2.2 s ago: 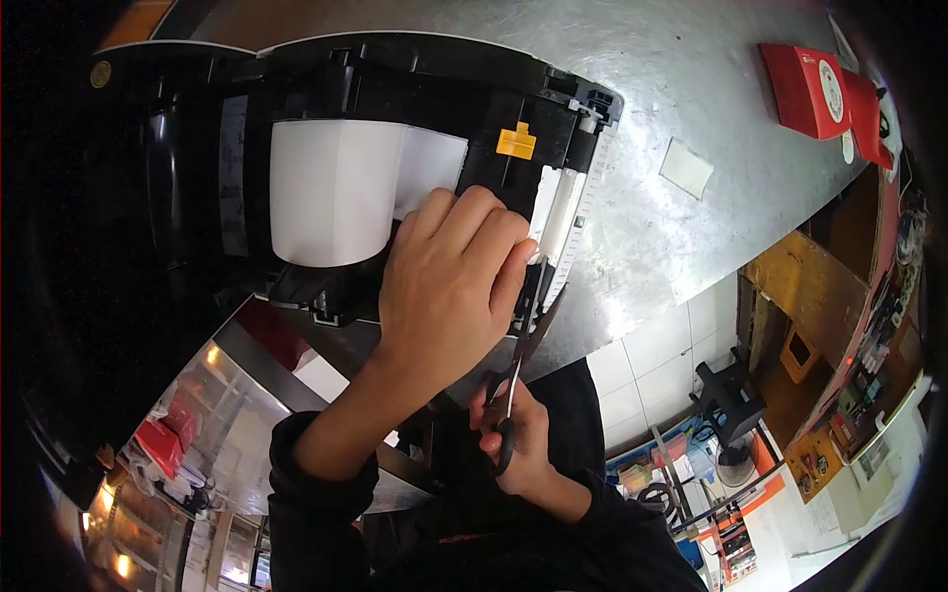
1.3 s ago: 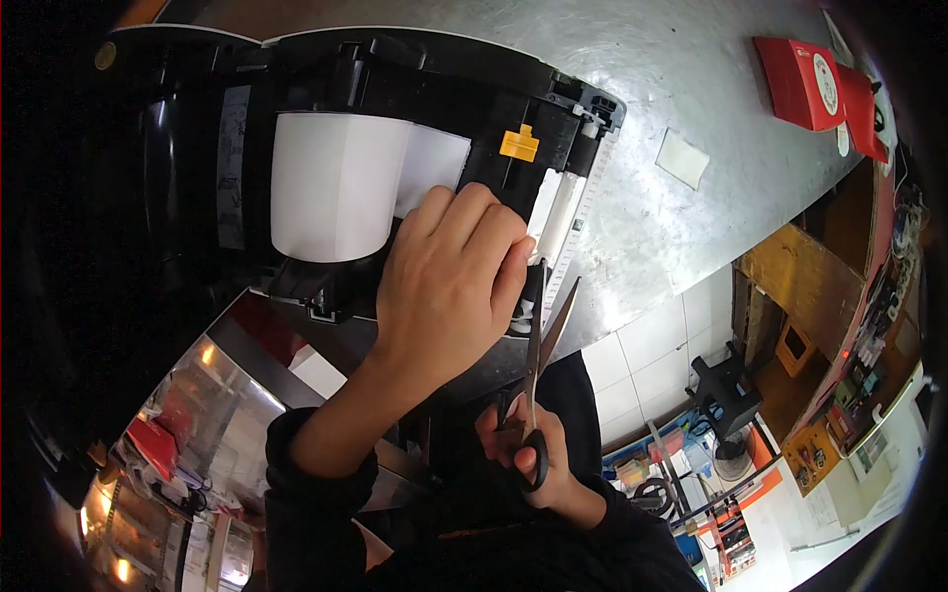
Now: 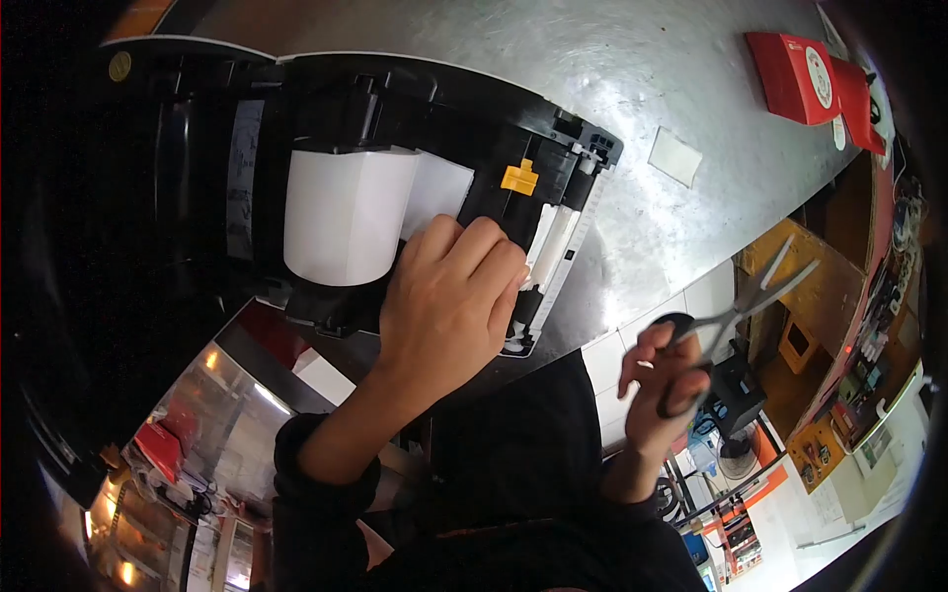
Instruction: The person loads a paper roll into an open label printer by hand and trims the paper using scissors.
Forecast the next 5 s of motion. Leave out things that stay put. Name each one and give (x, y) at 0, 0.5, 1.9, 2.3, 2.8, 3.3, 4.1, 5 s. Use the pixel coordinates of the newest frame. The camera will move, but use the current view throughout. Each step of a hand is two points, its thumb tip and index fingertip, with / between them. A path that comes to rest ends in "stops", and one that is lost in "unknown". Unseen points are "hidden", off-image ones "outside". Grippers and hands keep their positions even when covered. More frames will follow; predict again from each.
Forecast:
black-handled scissors: (726, 318) (539, 393) (551, 406) (540, 398) (638, 379) (681, 202) stops
white label paper roll: (345, 215) (349, 212) (356, 218) (355, 218) (356, 228) (355, 225) (355, 223) (366, 223)
left hand: (513, 275)/(508, 271) (520, 268)/(514, 263) (521, 277)/(519, 273) (524, 277)/(518, 273) (517, 291)/(516, 289) (531, 310)/(543, 289) (548, 308)/(531, 297) (534, 303)/(537, 293)
right hand: (709, 386)/(650, 342) (541, 471)/(503, 446) (557, 484)/(514, 461) (543, 472)/(500, 455) (632, 409)/(590, 380) (657, 278)/(686, 259) (545, 310)/(574, 258) (547, 309)/(580, 256)

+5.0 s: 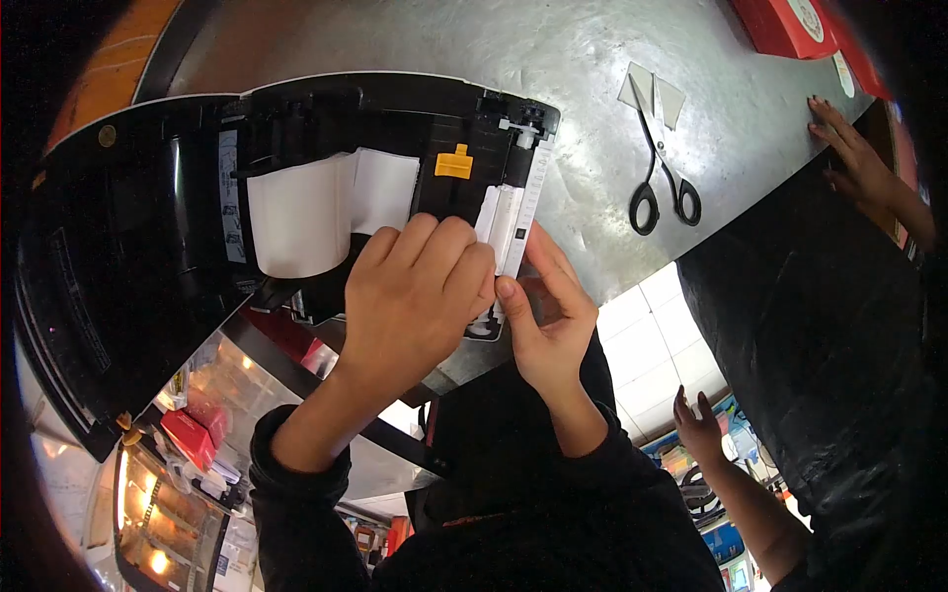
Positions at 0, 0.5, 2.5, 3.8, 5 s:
white label paper roll: (302, 216) (302, 215) (302, 207) (310, 191) (311, 178)
left hand: (479, 275)/(471, 264) (480, 270)/(456, 253) (502, 237)/(463, 236) (514, 244)/(475, 233) (526, 283)/(446, 202)
right hand: (497, 282)/(524, 222) (523, 279)/(536, 239) (581, 259)/(593, 250) (521, 239)/(529, 254) (498, 206)/(520, 215)

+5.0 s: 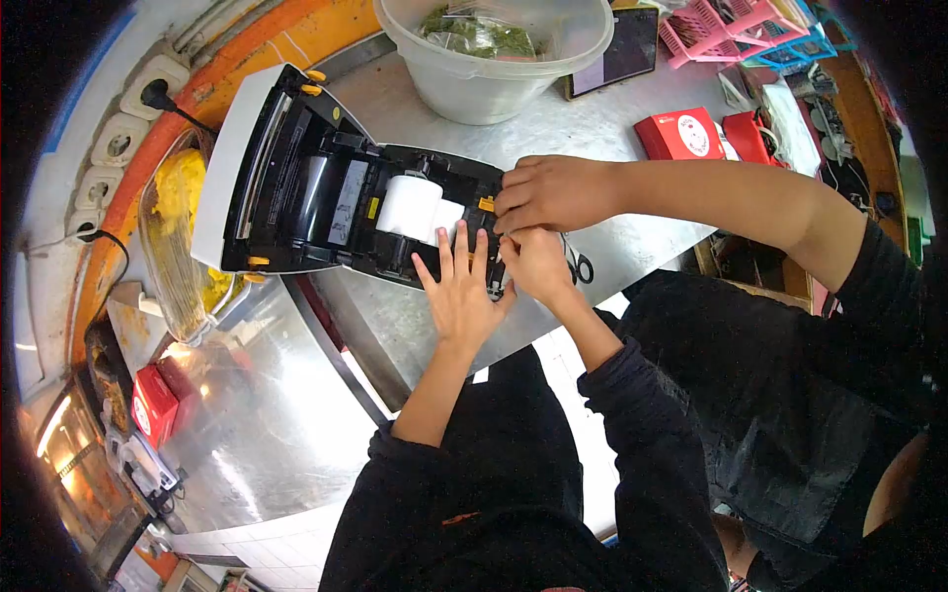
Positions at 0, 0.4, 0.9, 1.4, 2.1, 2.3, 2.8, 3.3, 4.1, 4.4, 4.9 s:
black-handled scissors: (575, 258) (575, 258) (575, 258) (575, 258) (575, 258) (575, 258) (575, 258) (575, 258) (520, 339) (504, 305) (499, 305)
left hand: (507, 284)/(481, 232) (507, 285)/(479, 235) (510, 248)/(487, 236) (516, 279)/(509, 250) (508, 278)/(499, 234) (509, 277)/(499, 235) (496, 263)/(492, 253) (495, 259)/(490, 257) (485, 262)/(513, 244) (487, 237)/(518, 237) (488, 248)/(520, 239)
right hand: (502, 238)/(509, 248) (510, 231)/(518, 250) (591, 274)/(602, 296) (507, 228)/(536, 244) (513, 239)/(519, 258) (512, 240)/(518, 253) (511, 235)/(526, 252) (545, 240)/(550, 254) (543, 376)/(510, 387) (518, 339)/(482, 359) (505, 337)/(474, 358)

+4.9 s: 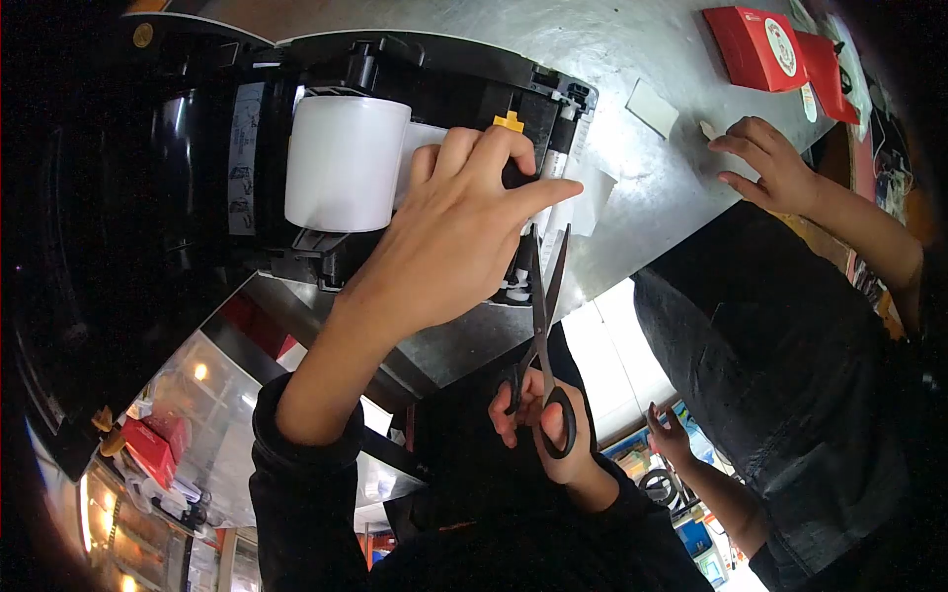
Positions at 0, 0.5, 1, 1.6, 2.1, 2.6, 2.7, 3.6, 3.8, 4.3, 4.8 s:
black-handled scissors: (541, 337) (534, 321) (713, 306) (623, 174) (623, 174) (620, 175) (619, 174) (544, 340) (539, 338) (633, 289) (541, 357)
white label paper roll: (345, 164) (350, 177) (346, 194) (343, 195) (343, 194) (342, 196) (343, 195) (341, 193) (340, 193) (340, 209) (346, 208)
left hand: (508, 214)/(569, 195) (517, 226)/(564, 174) (518, 240)/(533, 156) (528, 234)/(520, 229) (510, 224)/(502, 221) (513, 222)/(510, 216) (510, 220)/(518, 213) (507, 217)/(564, 186) (506, 215)/(565, 184) (507, 238)/(553, 182) (507, 236)/(566, 213)
right hand: (557, 410)/(500, 405) (491, 387)/(512, 374) (654, 370)/(629, 347) (613, 227)/(637, 218) (578, 190)/(553, 210) (632, 217)/(659, 208) (625, 229)/(658, 214) (552, 417)/(518, 405) (538, 411)/(511, 399) (618, 366)/(571, 351) (546, 425)/(514, 419)

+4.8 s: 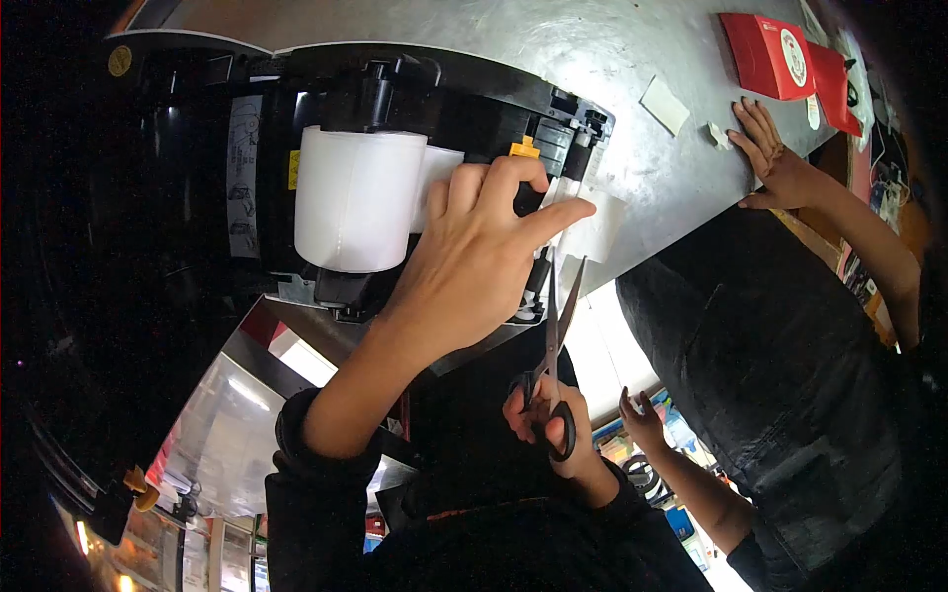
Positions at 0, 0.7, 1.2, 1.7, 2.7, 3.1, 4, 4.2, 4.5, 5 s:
black-handled scissors: (551, 355) (541, 355) (591, 327) (550, 360) (551, 329) (567, 368) (554, 355) (550, 359) (536, 356) (545, 335)
left hand: (521, 231)/(582, 212) (518, 231)/(583, 212) (520, 240)/(578, 207) (523, 243)/(551, 216) (531, 257)/(540, 250) (529, 255)/(535, 243) (533, 253)/(535, 241) (534, 255)/(543, 239) (533, 257)/(548, 229) (532, 263)/(541, 228)
right hand: (556, 424)/(518, 414) (544, 428)/(503, 418) (582, 382)/(550, 371) (555, 432)/(518, 421) (559, 381)/(520, 383) (593, 438)/(537, 426) (570, 426)/(518, 418) (561, 426)/(510, 421) (519, 423)/(504, 409) (525, 370)/(546, 372)

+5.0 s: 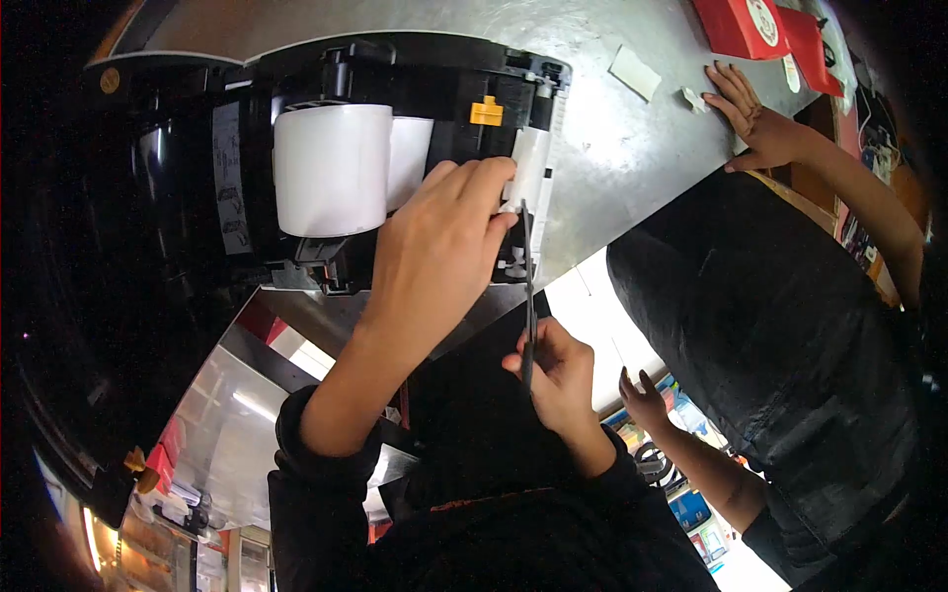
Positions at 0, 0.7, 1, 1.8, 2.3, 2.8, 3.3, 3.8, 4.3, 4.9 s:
black-handled scissors: (530, 303) (534, 330) (523, 325) (632, 220) (638, 213) (586, 360) (527, 332) (512, 328) (524, 299) (525, 330)
white label paper roll: (332, 170) (332, 190) (333, 191) (336, 207) (333, 210) (338, 201) (332, 205) (335, 206) (327, 181) (335, 208)
left hand: (504, 224)/(508, 186) (506, 221)/(561, 167) (506, 227)/(556, 167) (511, 243)/(511, 228) (509, 222)/(507, 220) (503, 242)/(520, 203) (505, 249)/(546, 186) (501, 247)/(536, 179) (504, 227)/(527, 144) (504, 250)/(525, 164)
right hand: (513, 341)/(535, 344) (529, 400)/(519, 394) (499, 388)/(501, 388) (532, 232)/(568, 228) (541, 225)/(558, 225) (569, 434)/(541, 390) (525, 397)/(506, 403) (485, 391)/(483, 391) (501, 333)/(521, 346) (497, 396)/(507, 399)

